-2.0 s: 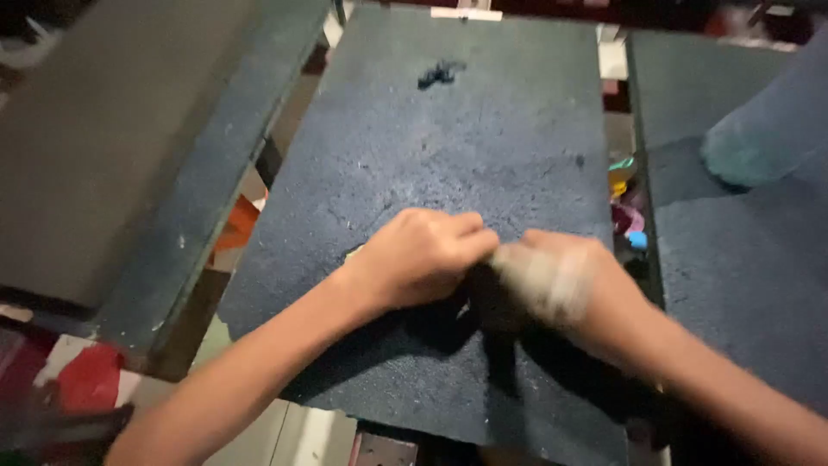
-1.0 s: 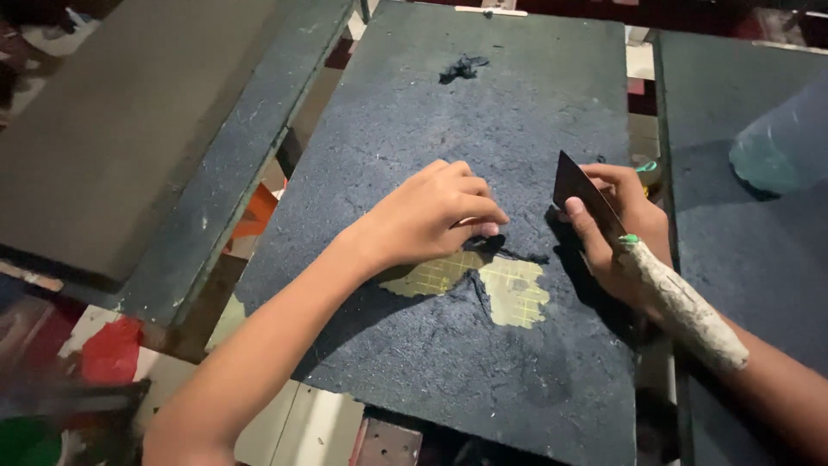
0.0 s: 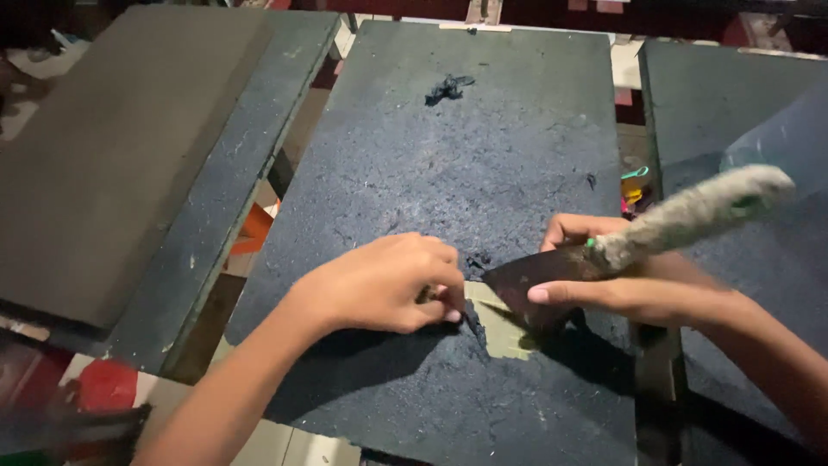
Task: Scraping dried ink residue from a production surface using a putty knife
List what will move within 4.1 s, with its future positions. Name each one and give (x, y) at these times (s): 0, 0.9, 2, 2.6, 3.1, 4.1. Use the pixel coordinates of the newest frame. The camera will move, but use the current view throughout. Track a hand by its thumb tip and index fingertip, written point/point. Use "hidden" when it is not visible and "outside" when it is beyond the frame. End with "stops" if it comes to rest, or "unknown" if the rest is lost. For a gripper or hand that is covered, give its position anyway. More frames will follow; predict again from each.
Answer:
putty knife with paint-crusted handle: (624, 247) (541, 203) (541, 223) (530, 232) (540, 219) (527, 225)
left hand: (445, 309)/(447, 320) (491, 264)/(486, 255) (476, 285)/(448, 280) (468, 301)/(439, 292) (469, 281)/(445, 280) (466, 291)/(437, 286)
right hand: (532, 295)/(555, 281) (514, 278)/(570, 257) (518, 314)/(573, 281) (511, 318)/(557, 287) (513, 306)/(572, 283) (497, 303)/(527, 275)

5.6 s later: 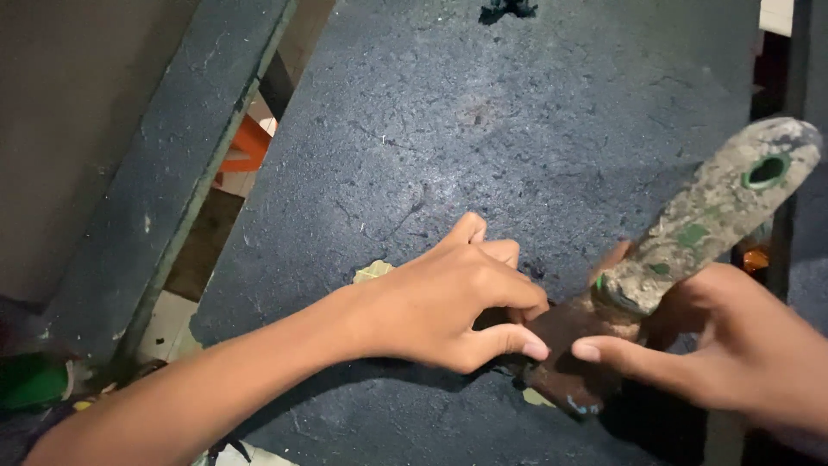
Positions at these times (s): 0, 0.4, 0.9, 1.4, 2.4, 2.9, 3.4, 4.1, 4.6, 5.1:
putty knife with paint-crusted handle: (649, 276) (662, 272) (657, 281) (688, 299) (660, 319) (624, 275) (604, 279) (594, 267) (580, 269) (706, 260)
left hand: (544, 355)/(502, 338) (556, 343)/(523, 337) (545, 366)/(493, 347) (557, 352)/(538, 345) (540, 387)/(483, 363) (511, 352)/(465, 332) (493, 358)/(448, 352) (493, 344)/(450, 334) (468, 347)/(425, 343) (525, 310)/(505, 309)
right hand: (580, 354)/(643, 370) (598, 334)/(626, 336) (582, 351)/(652, 352) (598, 352)/(687, 366) (569, 371)/(618, 377) (535, 339)/(651, 367) (523, 346)/(611, 419) (522, 325)/(607, 347) (516, 340)/(607, 348) (598, 302)/(627, 323)

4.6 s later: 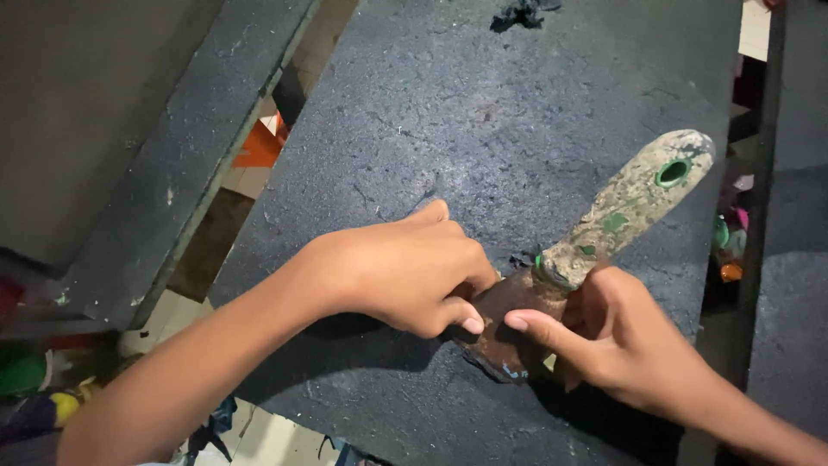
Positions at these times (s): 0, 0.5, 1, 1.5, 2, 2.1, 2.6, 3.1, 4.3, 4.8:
putty knife with paint-crusted handle: (578, 255) (689, 238) (537, 410) (534, 400) (527, 406) (521, 403) (514, 427) (533, 423) (550, 425) (539, 441)
left hand: (474, 322)/(437, 315) (537, 272)/(516, 278) (503, 337)/(493, 321) (543, 299)/(505, 326) (526, 288)/(500, 318) (529, 280)/(498, 315) (521, 315)/(498, 331) (551, 320)/(515, 336) (579, 310)/(539, 339) (564, 325)/(518, 363)
right hand: (516, 321)/(598, 330) (594, 281)/(619, 301) (554, 402)/(531, 368) (536, 353)/(542, 341) (538, 346)/(540, 335) (538, 341)/(542, 337) (533, 375)/(540, 371) (567, 357)/(567, 360) (594, 358)/(589, 373) (567, 375)/(572, 397)

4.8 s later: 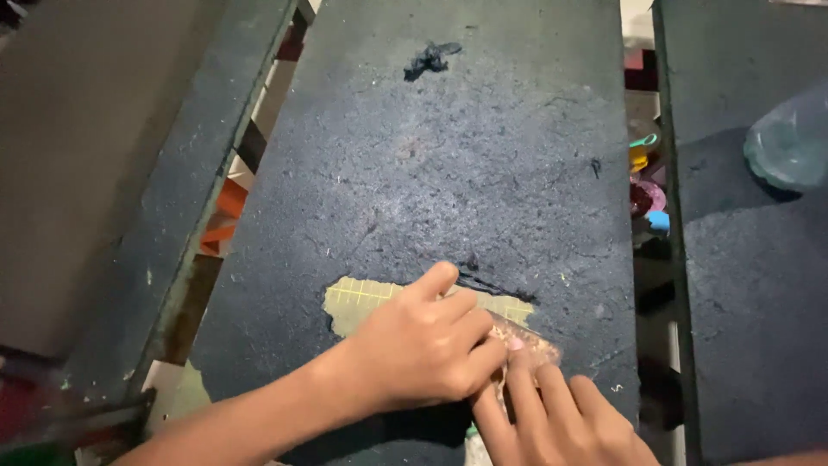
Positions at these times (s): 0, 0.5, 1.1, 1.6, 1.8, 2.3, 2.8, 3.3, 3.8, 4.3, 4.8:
putty knife with paint-crusted handle: (481, 427) (474, 416) (520, 403) (471, 419) (470, 390) (506, 292) (455, 396) (477, 340) (420, 400) (404, 387) (435, 349)
left hand: (488, 319)/(456, 361) (493, 319)/(462, 352) (510, 292)/(484, 327) (434, 324)/(435, 343) (440, 307)/(446, 317) (442, 262)/(428, 284) (419, 307)/(416, 324) (417, 277)/(417, 289) (372, 315)/(381, 335) (368, 302)/(368, 306) (387, 276)/(380, 285)
right hand: (497, 363)/(512, 384) (495, 358)/(506, 386) (531, 322)/(538, 359) (475, 360)/(481, 360) (474, 329)/(480, 333) (519, 318)/(476, 280) (469, 338)/(464, 334) (492, 324)/(450, 291) (416, 350)/(429, 337) (429, 340)/(408, 309) (447, 321)/(412, 291)

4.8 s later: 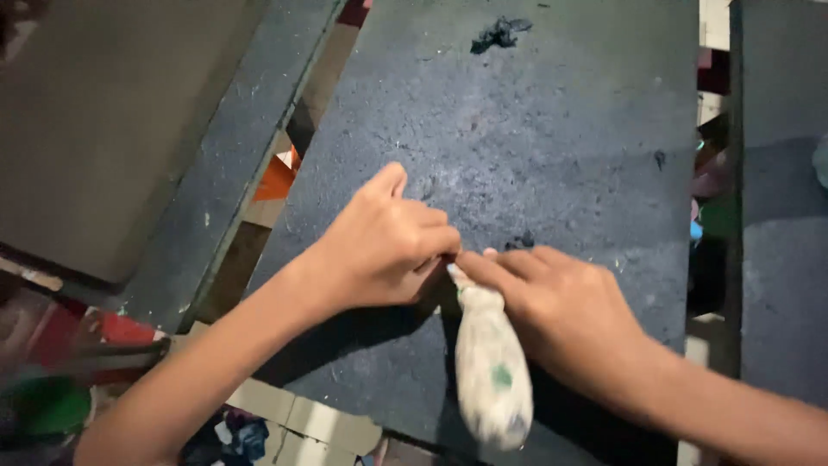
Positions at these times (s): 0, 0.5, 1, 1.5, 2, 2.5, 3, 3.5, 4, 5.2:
putty knife with paint-crusted handle: (483, 321) (464, 350) (674, 355) (795, 276) (627, 226) (604, 258) (587, 248) (618, 254) (624, 274) (617, 282)
strip of dark dried ink: hidden hidden (496, 362) (508, 362) (522, 368) (519, 359) (526, 348) (518, 348) (508, 350) (503, 352)
left hand: (442, 245)/(434, 253) (426, 255)/(421, 278) (513, 283)/(510, 226) (512, 368)/(509, 350) (500, 344)/(491, 364) (512, 360)/(490, 355) (518, 352)/(505, 339) (509, 354)/(499, 354) (500, 363)/(492, 358) (499, 370)/(474, 374)
right hand: (494, 296)/(465, 262) (484, 300)/(467, 279) (601, 315)/(531, 261) (676, 282)/(660, 265) (561, 260)/(565, 241) (550, 288)/(551, 271) (528, 261)/(534, 250) (556, 274)/(560, 258) (563, 298)/(568, 285) (557, 294)/(559, 287)

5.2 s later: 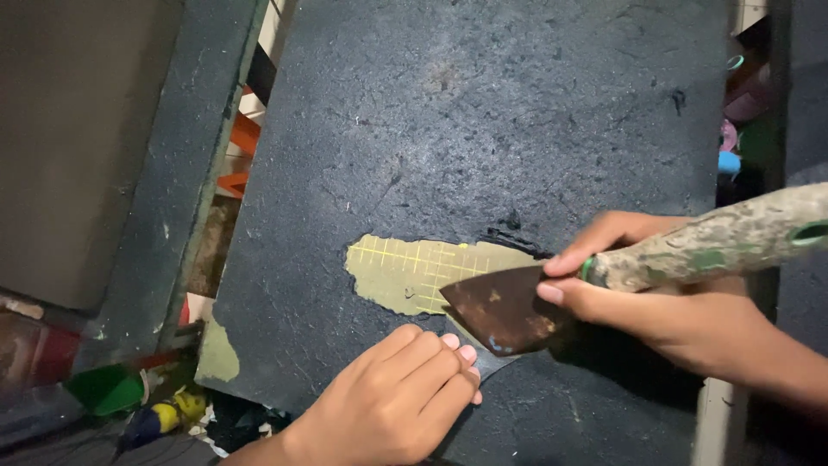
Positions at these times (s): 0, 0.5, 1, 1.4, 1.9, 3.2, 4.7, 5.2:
putty knife with paint-crusted handle: (624, 268) (593, 251) (610, 241) (589, 237) (667, 140) (529, 199) (579, 179) hidden
strip of dark dried ink: (484, 365) (483, 365) (481, 366) (477, 368) (458, 343) (474, 369) hidden hidden
left hand: (481, 383)/(456, 383) (483, 386)/(460, 380) (482, 386)/(450, 393) (483, 393)/(457, 388) (461, 335)/(461, 357) (467, 366)/(455, 375) (384, 452)/(380, 457) (459, 157)/(398, 92)
right hand: (550, 286)/(553, 277) (519, 274)/(527, 256) (525, 265)/(528, 250) (522, 272)/(521, 262) (579, 172)/(602, 110) (445, 229)/(481, 202) (483, 221)/(520, 192) unknown

